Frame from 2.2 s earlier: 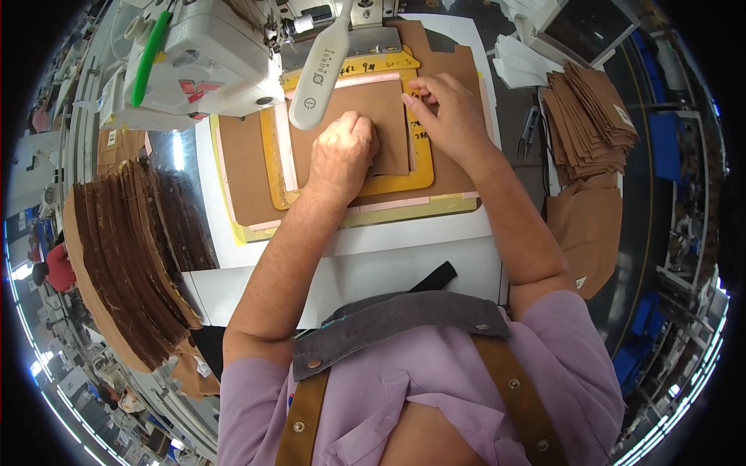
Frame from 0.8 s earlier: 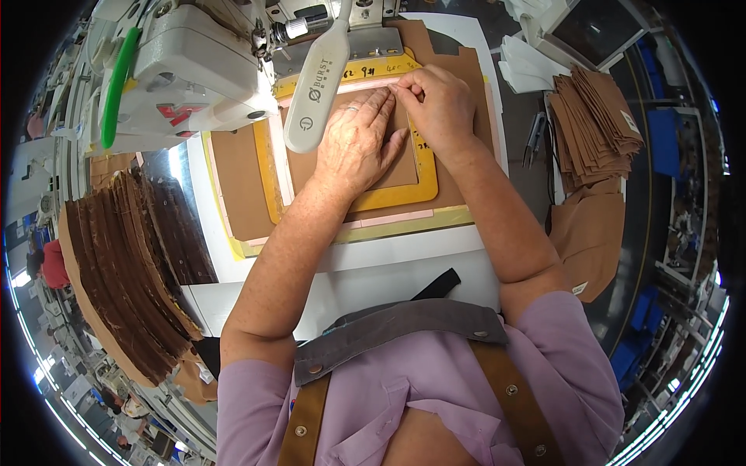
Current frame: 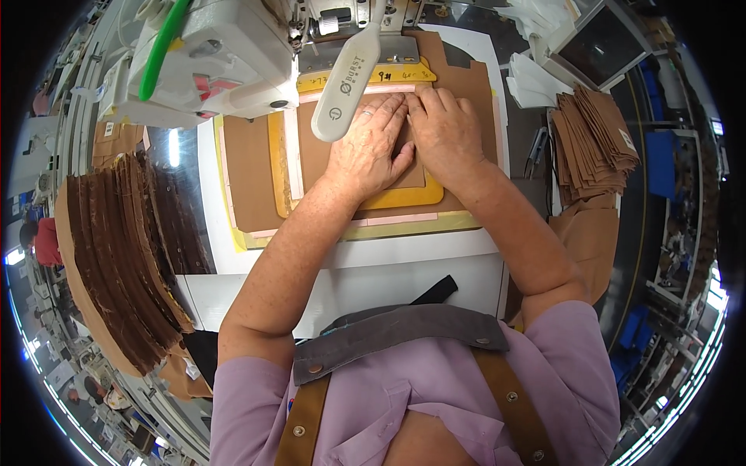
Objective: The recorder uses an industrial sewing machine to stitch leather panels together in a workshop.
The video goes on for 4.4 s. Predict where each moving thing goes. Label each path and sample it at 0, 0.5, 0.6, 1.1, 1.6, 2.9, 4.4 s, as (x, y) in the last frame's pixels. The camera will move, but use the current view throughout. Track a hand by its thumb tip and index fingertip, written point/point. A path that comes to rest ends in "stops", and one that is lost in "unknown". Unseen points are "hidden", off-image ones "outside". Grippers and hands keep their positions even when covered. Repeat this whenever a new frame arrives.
brown panel with sewn-on pocket: (356, 149) (356, 149) (356, 149) (356, 149) (356, 149) (332, 142) (266, 152)
brown pocket piece with white label: (361, 142) (364, 139) (364, 139) (364, 139) (364, 139) (333, 138) (264, 156)
left hand: (407, 144)/(404, 103) (373, 150)/(363, 111) (364, 154)/(343, 112) (362, 149)/(339, 108) (352, 156)/(327, 114) (315, 156)/(294, 119) (307, 160)/(301, 119)
right hand: (418, 122)/(413, 98) (400, 129)/(398, 100) (395, 130)/(394, 101) (365, 135)/(367, 105) (356, 138)/(361, 108) (344, 137)/(341, 102) (310, 145)/(312, 117)

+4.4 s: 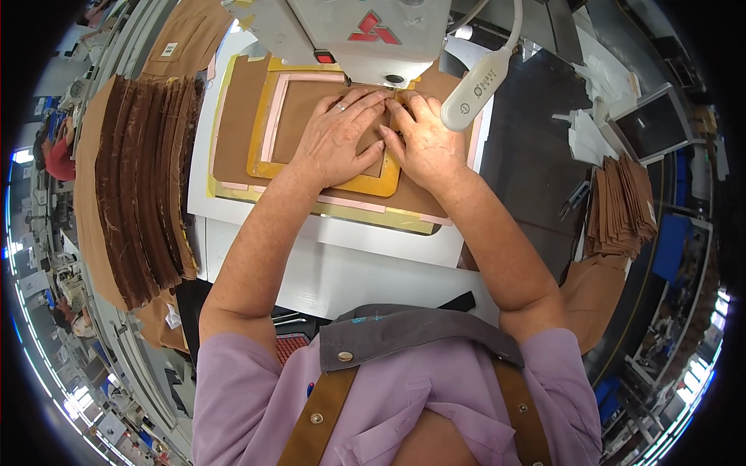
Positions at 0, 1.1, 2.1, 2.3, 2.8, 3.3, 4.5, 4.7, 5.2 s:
brown panel with sewn-on pocket: (338, 122) (331, 127) (334, 126) (335, 127) (333, 125) (333, 123) (336, 108) (338, 97) (341, 75)
brown pocket piece with white label: (329, 126) (326, 127) (329, 126) (330, 127) (328, 124) (327, 123) (330, 104) (330, 93) (336, 79)
left hand: (377, 142)/(385, 103) (378, 133)/(388, 101) (377, 134)/(388, 104) (377, 135)/(387, 105) (377, 132)/(387, 103) (377, 135)/(391, 107) (367, 135)/(385, 113) (370, 135)/(386, 109) (363, 130)/(377, 109)
right hand: (386, 130)/(396, 105) (390, 179)/(387, 176) (380, 189)/(386, 179) (380, 189)/(385, 178) (381, 190)/(387, 174) (383, 191)/(387, 172) (387, 173)/(386, 153) (391, 162)/(390, 143) (403, 134)/(400, 110)

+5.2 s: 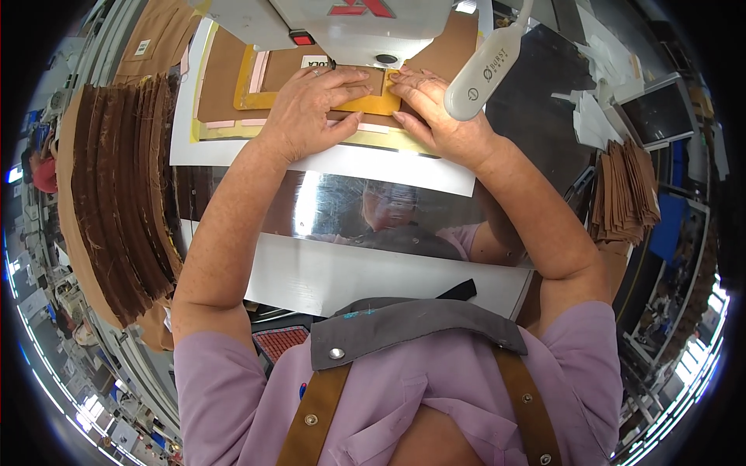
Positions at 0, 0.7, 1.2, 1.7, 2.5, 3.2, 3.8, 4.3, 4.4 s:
brown panel with sewn-on pocket: (326, 56) (343, 77) (337, 56) (395, 38) (442, 53) (438, 190) (599, 344) (591, 305) (591, 305)
brown pocket piece with white label: (321, 61) (327, 58) (331, 56) (383, 56) (431, 52) (423, 177) (582, 313) (578, 305) (578, 305)
left hand: (353, 115)/(367, 91) (356, 99)/(358, 66) (315, 190)/(297, 150) (319, 231)/(302, 198) (326, 82)/(318, 66) (323, 222)/(313, 219) (496, 338)/(496, 325) (434, 267)/(430, 252) (404, 257)/(398, 243)
right hand: (397, 118)/(393, 92) (405, 99)/(403, 71) (409, 107)/(415, 75) (472, 101)/(492, 75) (505, 103)/(512, 93) (521, 209)/(518, 197) (624, 344)/(631, 333) (574, 277)/(583, 267) (575, 252)/(582, 242)

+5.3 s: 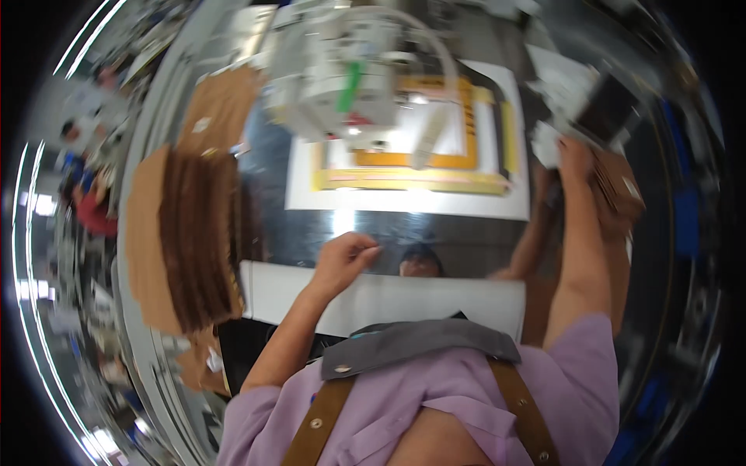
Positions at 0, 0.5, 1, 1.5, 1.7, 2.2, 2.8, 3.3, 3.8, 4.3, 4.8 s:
thin white backing strip: (548, 144) (505, 162) (412, 220) (398, 199) (402, 201) (410, 199) (421, 181) (432, 180) (433, 201) (438, 192) (437, 189)
left hand: (376, 252)/(373, 246) (418, 217)/(410, 210) (400, 223)/(400, 209) (367, 199)/(361, 176) (385, 227)/(374, 191) (397, 239)/(380, 196) (416, 211)/(392, 167) (418, 205)/(397, 165) (411, 201)/(397, 165) (403, 193)/(396, 168) (402, 196)/(395, 166)
right hand: (561, 144)/(563, 144) (505, 172)/(505, 167) (416, 230)/(417, 221) (424, 235)/(430, 205) (426, 242)/(430, 211) (433, 233)/(438, 206) (437, 219)/(443, 189) (441, 207)/(451, 179) (411, 238)/(403, 223) (385, 217)/(398, 179) (381, 213)/(398, 175)

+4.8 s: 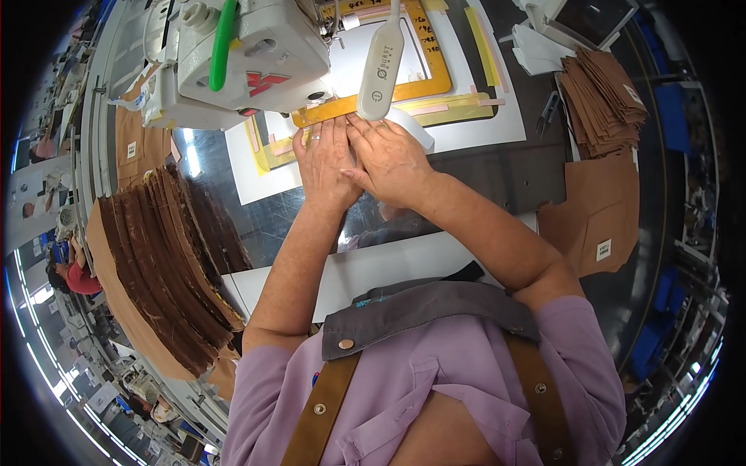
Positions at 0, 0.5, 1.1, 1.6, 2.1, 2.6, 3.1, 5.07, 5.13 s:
thin white backing strip: (400, 126) (365, 113) (371, 93) hidden hidden hidden hidden hidden hidden
plain brown panel: hidden hidden hidden (133, 300) (133, 300) (133, 300) (130, 291) (413, 211) (409, 198)
left hand: (361, 146)/(341, 115) (367, 142)/(337, 110) (370, 144)/(340, 113) (392, 140)/(350, 103) (386, 127)/(338, 97) (291, 157)/(270, 143) (150, 321)/(141, 317) (364, 273)/(352, 261) (345, 257)/(331, 243)
right hand: (342, 176)/(348, 124) (360, 154)/(373, 106) (390, 130)/(406, 88) (419, 119)/(433, 90) (424, 104)/(446, 76) (436, 87)/(473, 62) unknown

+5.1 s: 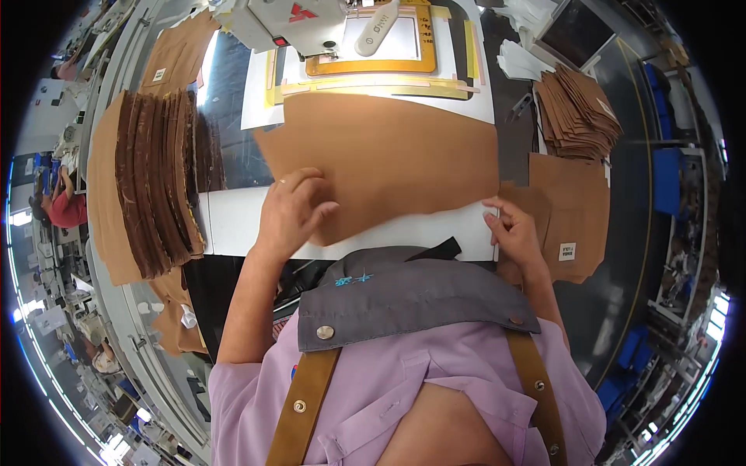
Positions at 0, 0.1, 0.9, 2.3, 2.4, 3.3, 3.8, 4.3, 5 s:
plain brown panel: (385, 161) (384, 154) (384, 191) (372, 164) (374, 163) (379, 132) (385, 75) (396, 64) (399, 58)
left hand: (328, 200)/(321, 185) (316, 188)/(308, 172) (312, 150)/(298, 145) (300, 103)/(296, 106) (301, 103)/(296, 106) (280, 65)/(273, 56) (270, 50)/(262, 46) (287, 99)/(276, 80) (310, 110)/(289, 81)
right hand: (496, 206)/(494, 198) (489, 210)/(486, 203) (434, 159)/(434, 143) (434, 108)/(442, 109) (437, 102)/(445, 104) (430, 40)/(438, 48) outside (457, 77)/(468, 59) (466, 42)/(482, 28)

